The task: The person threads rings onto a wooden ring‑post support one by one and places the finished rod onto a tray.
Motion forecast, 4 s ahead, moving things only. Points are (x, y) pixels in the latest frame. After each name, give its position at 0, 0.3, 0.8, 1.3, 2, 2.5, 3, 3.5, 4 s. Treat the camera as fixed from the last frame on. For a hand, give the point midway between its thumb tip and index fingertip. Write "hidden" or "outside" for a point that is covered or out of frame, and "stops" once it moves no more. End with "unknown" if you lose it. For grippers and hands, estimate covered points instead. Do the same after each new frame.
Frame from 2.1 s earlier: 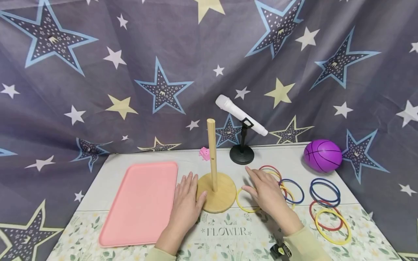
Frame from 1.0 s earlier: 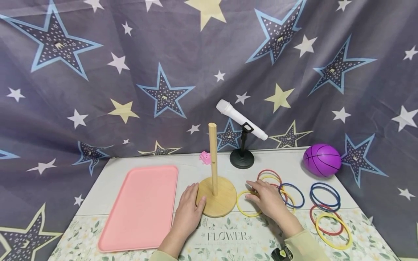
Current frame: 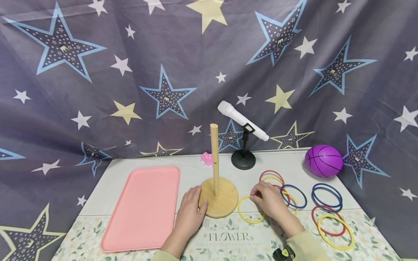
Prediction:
yellow plastic ring: (251, 209) (251, 210) (251, 210) (250, 205) (244, 192) (239, 174) (233, 158) (224, 142) (217, 138)
right hand: (247, 196) (247, 196) (246, 196) (246, 190) (245, 177) (243, 161) (240, 145) (233, 132) (227, 131)

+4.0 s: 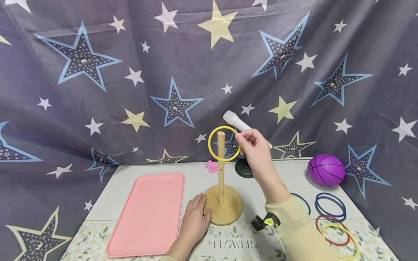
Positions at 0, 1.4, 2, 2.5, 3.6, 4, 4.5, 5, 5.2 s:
yellow plastic ring: (224, 144) (222, 172) (223, 184) (222, 194) (221, 199) stops
right hand: (233, 137) (228, 165) (228, 177) (227, 184) (226, 190) stops

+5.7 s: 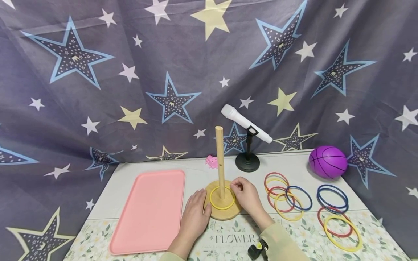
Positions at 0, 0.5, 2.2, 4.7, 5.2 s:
right hand: (227, 185) (234, 184) (287, 187) (297, 192) (297, 186)

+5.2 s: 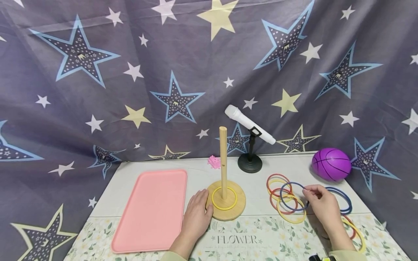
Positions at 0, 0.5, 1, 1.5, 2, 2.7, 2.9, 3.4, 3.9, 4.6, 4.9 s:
blue plastic ring: (295, 196) (291, 185) (280, 173) (265, 163) (246, 157) (228, 145) (225, 141) (221, 142) (221, 153) (227, 170) (227, 176)
right hand: (300, 188) (296, 177) (286, 165) (270, 155) (252, 147) (236, 136) (233, 134) (229, 136) (229, 147) (233, 164) (233, 170)

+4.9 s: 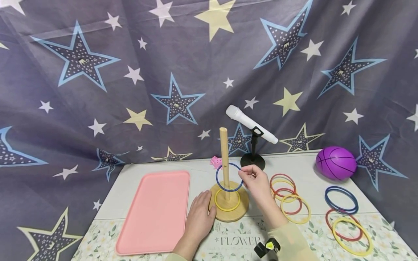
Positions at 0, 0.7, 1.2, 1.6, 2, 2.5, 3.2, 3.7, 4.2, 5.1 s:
blue plastic ring: (229, 177) (229, 189) (228, 195) stops
right hand: (235, 170) (233, 181) (232, 187) (232, 188) (232, 189) (233, 190) (234, 189) (234, 188) (245, 184) (281, 185)

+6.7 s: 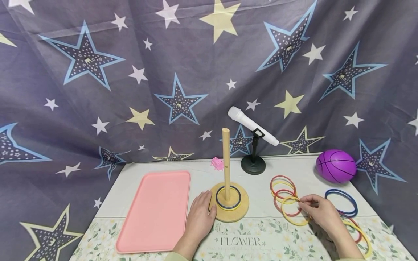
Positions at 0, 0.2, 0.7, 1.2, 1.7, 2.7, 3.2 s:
yellow plastic ring: (297, 211) (296, 211) (295, 212) (294, 213) (288, 204) (268, 173) (255, 160)
right hand: (294, 200) (294, 201) (296, 202) (295, 202) (294, 197) (271, 163) (258, 149)

